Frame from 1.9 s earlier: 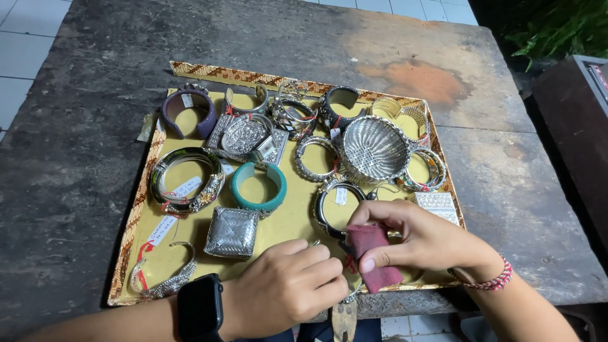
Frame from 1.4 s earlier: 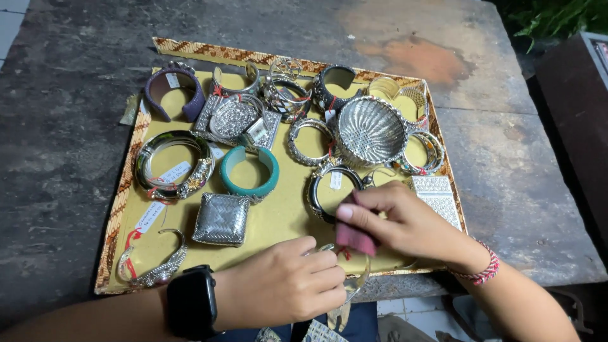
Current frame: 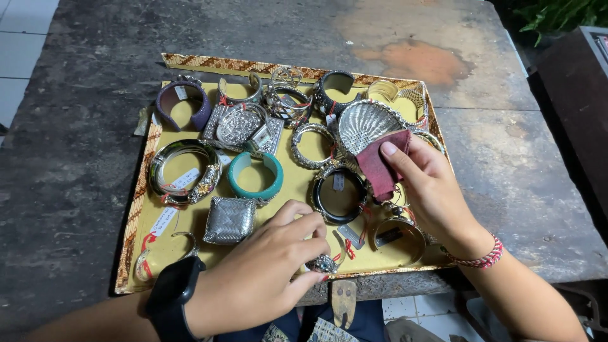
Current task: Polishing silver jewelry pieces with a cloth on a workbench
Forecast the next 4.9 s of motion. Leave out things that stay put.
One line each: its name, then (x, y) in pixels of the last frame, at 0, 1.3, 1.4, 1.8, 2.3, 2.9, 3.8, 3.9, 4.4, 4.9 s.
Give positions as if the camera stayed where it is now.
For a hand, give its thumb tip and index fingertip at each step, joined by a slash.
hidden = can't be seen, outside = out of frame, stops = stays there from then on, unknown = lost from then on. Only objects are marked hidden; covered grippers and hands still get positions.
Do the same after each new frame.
thin silver bangle: (325, 255) (190, 148) (187, 151) (156, 211) (162, 237) (167, 240) stops
yellow tray with batik rim: (290, 185) (290, 185) (290, 185) (290, 185) (290, 185) (290, 185) (291, 175) stops
left hand: (326, 280)/(316, 267) (185, 123)/(155, 157) (177, 128)/(167, 155) (140, 193)/(141, 187) (158, 204)/(143, 215) (201, 82)/(195, 77) (214, 71)/(226, 77) (217, 72)/(226, 77) (217, 63)/(233, 61) (298, 114)/(306, 111)
right hand: (386, 147)/(374, 151) (384, 147)/(376, 152) (383, 148)/(375, 155) (380, 148)/(373, 157) (378, 149)/(372, 156) (378, 151)/(368, 156) (378, 157)/(367, 164) (379, 156)/(368, 161) (383, 152)/(370, 160) (386, 151)/(376, 159)

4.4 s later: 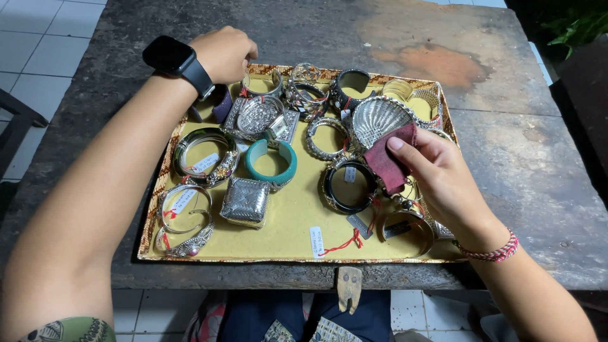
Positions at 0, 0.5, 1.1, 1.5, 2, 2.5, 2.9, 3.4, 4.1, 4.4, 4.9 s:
maroon polishing cloth: (389, 159) (391, 158) (390, 157) (390, 156) (429, 135) (451, 127) (446, 128) (419, 141) (403, 111) (375, 139) (343, 169)
ornate carved silver bangle: (327, 138) (327, 138) (332, 137) (329, 136) (333, 127) (331, 132) (330, 135) (333, 128) (346, 146) (342, 158) (336, 146)
left hand: (239, 59)/(254, 59) (313, 108)/(320, 105) (326, 149)/(320, 147) (312, 152)/(307, 146) (322, 143)/(325, 151) (340, 141)/(345, 147) (305, 136)/(309, 151) (318, 138)/(303, 140) (337, 168)/(332, 164) (339, 185)/(331, 178) (336, 190)/(336, 184)
right hand: (392, 141)/(379, 150) (394, 140)/(385, 148) (393, 139)/(386, 148) (394, 138)/(382, 144) (434, 117)/(422, 118) (458, 105)/(447, 107) (453, 106)/(439, 105) (427, 123)/(416, 124) (411, 94)/(425, 94) (377, 144)/(393, 143) (359, 173)/(355, 148)

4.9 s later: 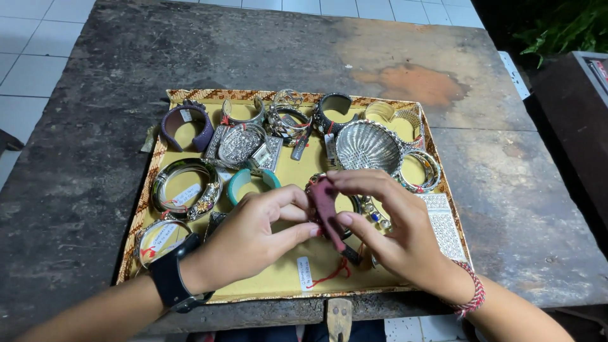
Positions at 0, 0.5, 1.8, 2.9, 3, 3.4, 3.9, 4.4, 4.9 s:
maroon polishing cloth: (326, 211) (344, 229) (353, 215) (347, 213) (346, 209) (344, 212) (342, 217) (339, 224) (387, 184)
ornate carved silver bangle: (315, 198) (338, 210) (338, 200) (335, 197) (329, 202) (327, 204) (330, 204) (330, 204) (329, 190)
left hand: (320, 230)/(320, 224) (321, 249)/(324, 235) (337, 235)/(353, 228) (331, 225)/(348, 217) (328, 227)/(338, 225) (326, 226)/(330, 234) (318, 226)/(306, 231) (322, 231)/(306, 235) (332, 214)/(345, 209)
right hand: (342, 215)/(337, 189) (332, 243)/(323, 177) (347, 207)/(328, 168) (353, 203)/(342, 186) (343, 208)/(333, 177) (339, 214)/(327, 184) (341, 211)/(326, 180) (346, 203)/(328, 181) (386, 155)/(373, 157)

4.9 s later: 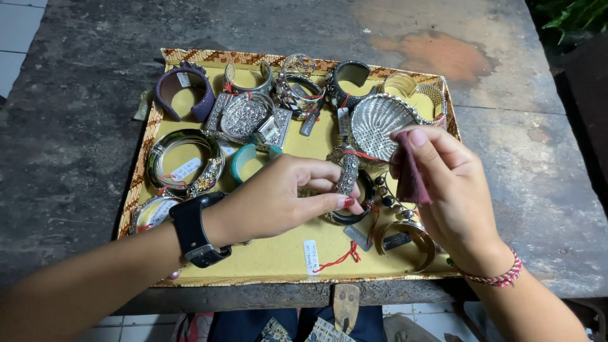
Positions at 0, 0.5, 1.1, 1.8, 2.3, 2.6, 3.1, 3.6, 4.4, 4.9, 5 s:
maroon polishing cloth: (410, 171) (393, 169) (368, 204) (389, 182) (383, 195) (372, 198) (378, 198) (381, 198) (374, 203) (380, 208) (381, 209)
ornate carved silver bangle: (348, 175) (348, 174) (341, 198) (347, 205) (342, 188) (348, 179) (350, 179) (351, 181) (345, 187) (350, 187) (352, 187)
left hand: (350, 203)/(363, 197) (348, 201)/(353, 203) (344, 207)/(355, 210) (351, 219)/(335, 220) (344, 204)/(355, 186) (347, 190)/(352, 187) (346, 186)/(348, 189) (343, 186)/(353, 186) (345, 196)/(352, 191) (347, 191)/(352, 196) (350, 192)/(355, 196)
right hand: (413, 138)/(397, 139) (394, 155)/(382, 130) (359, 196)/(352, 175) (410, 154)/(412, 145) (385, 178)/(378, 170) (366, 190)/(374, 178) (371, 184)/(380, 175) (371, 185)/(381, 176) (363, 191)/(379, 186) (367, 195)/(386, 191) (370, 196)/(387, 192)

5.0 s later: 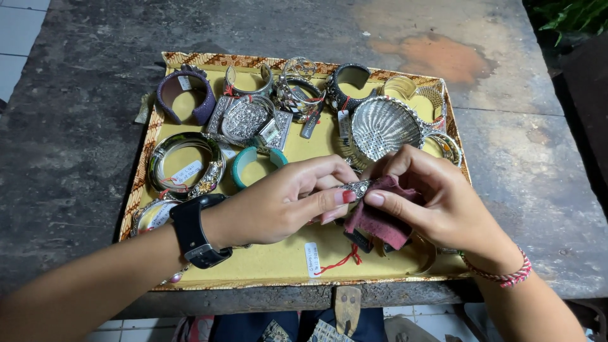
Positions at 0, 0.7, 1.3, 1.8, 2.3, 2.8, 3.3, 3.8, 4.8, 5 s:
maroon polishing cloth: (383, 211) (404, 159) (366, 198) (374, 202) (376, 209) (392, 193) (381, 207) (385, 210) (380, 210) (390, 209)
ornate carved silver bangle: (353, 190) (360, 196) (339, 197) (344, 200) (349, 210) (354, 196) (351, 210) (357, 205) stops
left hand: (352, 194)/(356, 198) (351, 210)/(363, 199) (347, 207)/(366, 203) (354, 210)/(360, 215) (354, 215)/(359, 223) (355, 213)/(373, 209) (355, 219)/(363, 231) (357, 213)/(366, 228) (358, 211)/(357, 228) (354, 210)/(369, 218)
right hand: (372, 198)/(389, 195) (416, 139)/(417, 144) (366, 201)/(365, 181) (381, 198)/(379, 195) (380, 207)/(374, 194) (399, 183)/(398, 181) (379, 208)/(397, 197) (376, 208)/(388, 198) (376, 203)/(383, 195) (388, 199)/(393, 190)

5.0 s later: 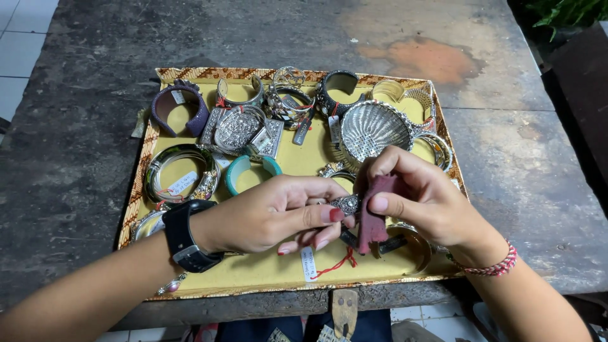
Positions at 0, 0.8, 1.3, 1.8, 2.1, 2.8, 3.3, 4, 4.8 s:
maroon polishing cloth: (376, 211) (367, 215) (383, 215) (379, 218) (359, 214) (353, 221) (371, 184) (369, 200) (360, 218)
ornate carved silver bangle: (344, 204) (336, 216) (345, 216) (345, 218) (333, 215) (318, 214) (337, 197) (339, 217) (334, 224)
left hand: (338, 213)/(356, 220) (341, 225)/(333, 235) (340, 223)/(351, 236) (339, 226)/(349, 240) (342, 221)/(334, 232) (348, 226)/(359, 232) (333, 202)/(364, 195) (341, 210)/(356, 228) (344, 237)/(359, 250)
right hand: (373, 201)/(379, 192) (361, 211)/(365, 200) (377, 209)/(377, 201) (375, 212)/(376, 204) (353, 210)/(357, 204) (355, 204)/(353, 210) (378, 189)/(375, 178) (373, 209)/(356, 194) (360, 236)/(368, 227)

